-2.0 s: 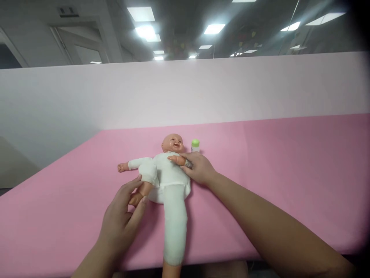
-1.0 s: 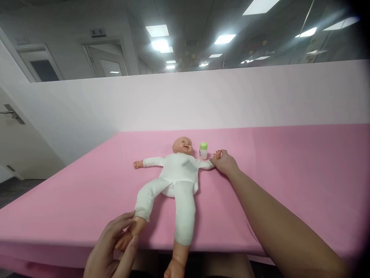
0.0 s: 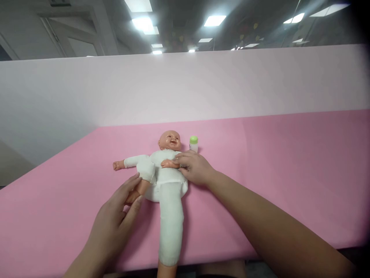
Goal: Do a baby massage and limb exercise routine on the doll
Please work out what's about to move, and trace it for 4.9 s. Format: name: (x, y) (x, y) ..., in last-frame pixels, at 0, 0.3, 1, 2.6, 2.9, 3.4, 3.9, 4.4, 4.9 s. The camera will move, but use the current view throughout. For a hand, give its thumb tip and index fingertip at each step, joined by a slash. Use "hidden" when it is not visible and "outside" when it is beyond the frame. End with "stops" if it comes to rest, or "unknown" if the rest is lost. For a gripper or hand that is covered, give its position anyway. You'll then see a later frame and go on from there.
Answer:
left hand: (141, 198)/(139, 178) (138, 203)/(135, 182) outside/(110, 246) (139, 194)/(139, 179) (112, 235)/(111, 213) (98, 275)/(103, 252) (133, 205)/(135, 192) (147, 191)/(150, 182) (123, 233)/(128, 216)
right hand: (180, 166)/(168, 166) (180, 164)/(175, 163) (206, 152)/(211, 145) (183, 161)/(181, 157) (203, 146)/(209, 140) (208, 154)/(212, 150) (179, 165)/(171, 158) (180, 167)/(172, 165) (196, 150)/(198, 141)

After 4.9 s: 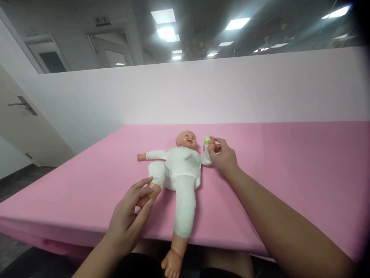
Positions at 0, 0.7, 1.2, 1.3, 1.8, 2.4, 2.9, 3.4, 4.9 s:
left hand: (150, 202)/(153, 191) (136, 231)/(142, 216) (159, 181)/(163, 173) (164, 179)/(168, 171) (163, 180)/(164, 167) (133, 244)/(139, 227) (142, 149)/(144, 145) (150, 159)/(150, 157) (154, 142)/(152, 133)
right hand: (210, 148)/(213, 140) (218, 153)/(221, 150) (193, 161)/(184, 158) (194, 161)/(183, 159) (196, 159)/(189, 151) (220, 154)/(225, 150) (207, 158)/(206, 154) (207, 157)/(207, 154) unknown

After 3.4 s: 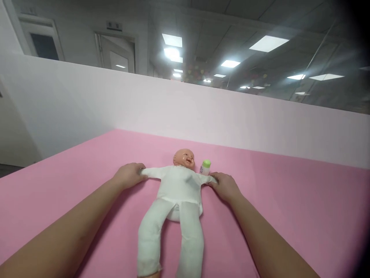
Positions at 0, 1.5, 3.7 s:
left hand: (147, 175)/(145, 173) (160, 159)/(157, 148) (167, 153)/(167, 153)

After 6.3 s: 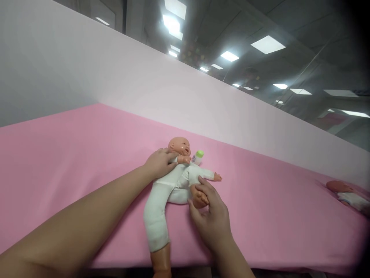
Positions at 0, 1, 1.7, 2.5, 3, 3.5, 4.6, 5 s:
left hand: (176, 162)/(180, 157) (153, 142)/(152, 145) (160, 144)/(158, 144) (174, 162)/(179, 156) (155, 140)/(154, 145) (153, 140)/(154, 146) (174, 160)/(178, 156) (160, 143)/(159, 144)
right hand: (194, 200)/(194, 186) (199, 218)/(195, 204) (200, 258)/(200, 239) (184, 194)/(184, 178) (190, 231)/(190, 208) (190, 262)/(182, 240) (181, 190)/(180, 177) (191, 206)/(190, 189)

